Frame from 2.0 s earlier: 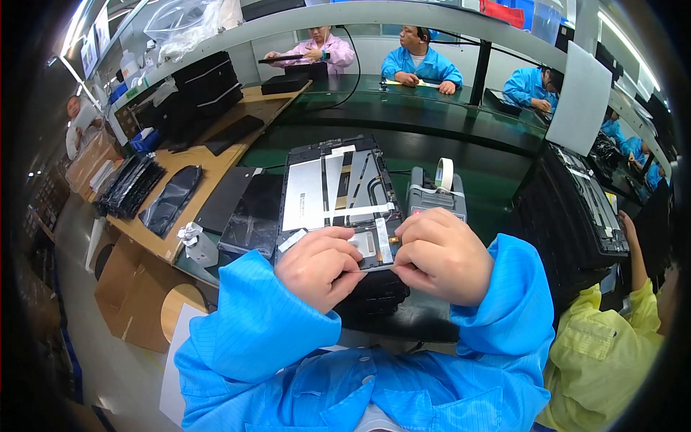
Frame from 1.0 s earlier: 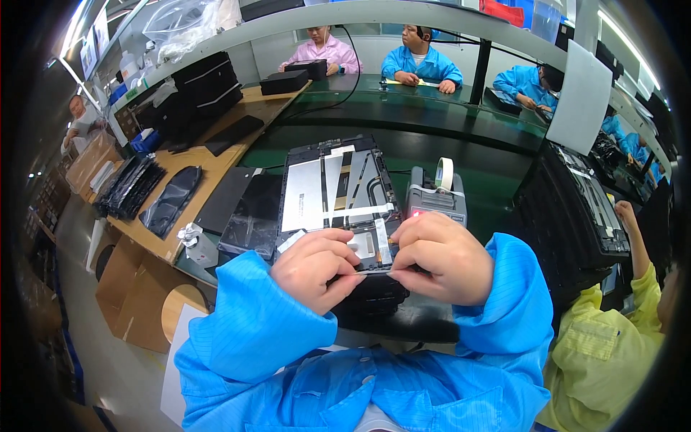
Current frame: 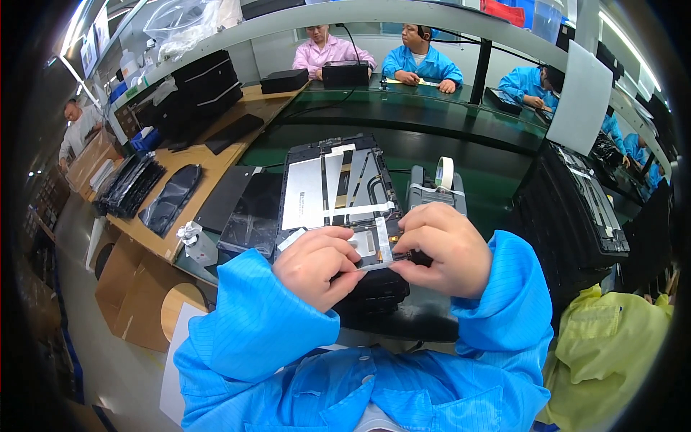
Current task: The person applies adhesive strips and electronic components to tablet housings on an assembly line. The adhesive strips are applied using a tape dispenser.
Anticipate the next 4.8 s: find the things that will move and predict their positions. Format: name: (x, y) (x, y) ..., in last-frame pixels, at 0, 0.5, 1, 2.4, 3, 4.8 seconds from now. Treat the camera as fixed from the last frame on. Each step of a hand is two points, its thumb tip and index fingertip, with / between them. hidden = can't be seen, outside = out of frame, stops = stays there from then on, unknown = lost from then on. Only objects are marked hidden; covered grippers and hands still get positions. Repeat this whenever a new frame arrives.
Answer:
open tablet housing with silver panel: (337, 202) (337, 202) (337, 202) (337, 202) (337, 202) (304, 200)
right hand: (400, 264)/(407, 253) (395, 273)/(400, 263) (396, 271)/(401, 262) (447, 255)/(455, 224) (444, 260)/(451, 231) (377, 263)/(375, 228)

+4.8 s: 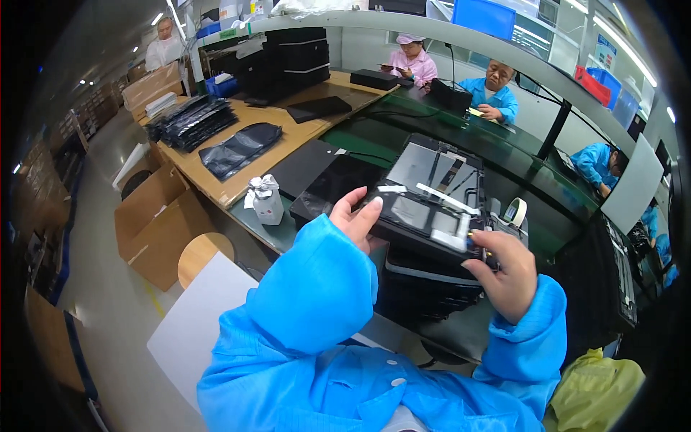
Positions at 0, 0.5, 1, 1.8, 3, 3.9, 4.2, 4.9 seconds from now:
open tablet housing with silver panel: (432, 192) (394, 174) (335, 191) (343, 192) stops
gray adhesive tape strip: (501, 276) (501, 276) (501, 276) (493, 281) (461, 320) (496, 264) (481, 260) (467, 271)
left hand: (379, 198)/(368, 190) (321, 184)/(325, 174) (272, 196)/(273, 188) (281, 200)/(275, 187) (442, 320)/(446, 314) (449, 295)/(461, 264) (446, 296)/(461, 267) (446, 272)/(449, 267)
right hand: (468, 267)/(479, 237) (492, 276)/(507, 245) (526, 310)/(540, 286) (493, 290)/(487, 290) (465, 334)/(470, 323) (505, 273)/(505, 271) (492, 270)/(491, 267) (480, 275)/(481, 271)

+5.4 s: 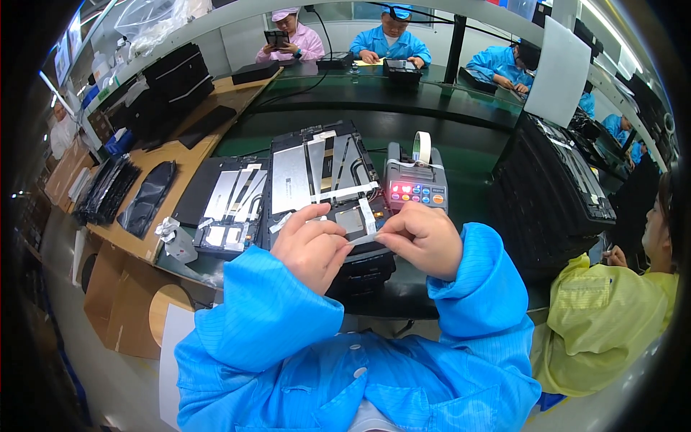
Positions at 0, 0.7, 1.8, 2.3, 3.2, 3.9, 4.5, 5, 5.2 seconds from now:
open tablet housing with silver panel: (325, 186) (325, 186) (325, 186) (325, 186) (308, 185) (236, 199) stops
gray adhesive tape strip: (422, 228) (422, 228) (422, 228) (422, 228) (422, 228) (422, 228) (424, 228) (427, 247) (410, 251)
left hand: (343, 249)/(340, 244) (342, 248)/(340, 244) (368, 273)/(373, 238) (343, 266)/(344, 235) (258, 212)/(254, 203) (193, 222)/(189, 218) (198, 218)/(192, 208) (348, 306)/(355, 273) (356, 294)/(364, 260)
right hand: (382, 240)/(386, 234) (386, 241)/(394, 231) (431, 235)/(441, 208) (421, 239)/(429, 212) (370, 245)/(370, 218) (449, 266)/(453, 237) (429, 231)/(419, 236) (434, 254)/(437, 250) (423, 260)/(425, 254)

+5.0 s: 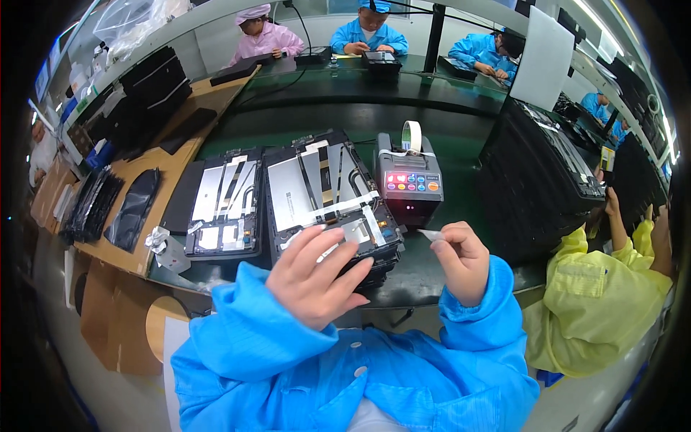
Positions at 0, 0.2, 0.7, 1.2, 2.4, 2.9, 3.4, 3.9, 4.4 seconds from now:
gray adhesive tape strip: (430, 234) (415, 239) (368, 247) (373, 240) (371, 249) (362, 250) (378, 242) hidden hidden
left hand: (357, 300)/(362, 266) (362, 288)/(369, 253) (353, 253)/(349, 246) (352, 249)/(348, 247) (354, 261)/(347, 255) (349, 267)/(345, 245) (370, 276)/(384, 259) (378, 277)/(381, 239) (353, 288)/(358, 249)
right hand: (436, 241)/(438, 236) (428, 247)/(430, 241) (388, 253)/(388, 243) (391, 246)/(393, 234) (391, 251)/(394, 243) (379, 256)/(380, 238) (425, 237)/(434, 216) (423, 241)/(428, 219) (409, 246)/(411, 224)

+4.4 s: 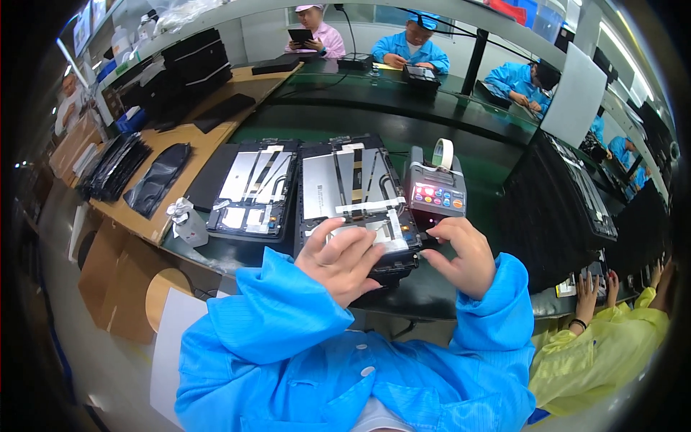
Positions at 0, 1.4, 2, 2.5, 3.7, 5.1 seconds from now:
open tablet housing with silver panel: (351, 194) (343, 188) (246, 183) (260, 180) stops
gray adhesive tape strip: (440, 232) (440, 232) (440, 232) (440, 232) (419, 255) (388, 270)
left hand: (367, 286)/(379, 249) (306, 234)/(300, 210) (194, 202)/(193, 198) (184, 194)/(182, 190) (376, 297)/(384, 265) (370, 275)/(369, 269)
right hand: (427, 255)/(433, 234) (404, 249)/(409, 215) (452, 264)/(459, 228) (446, 258)/(444, 254) (426, 268)/(430, 258) (403, 275)/(410, 267)

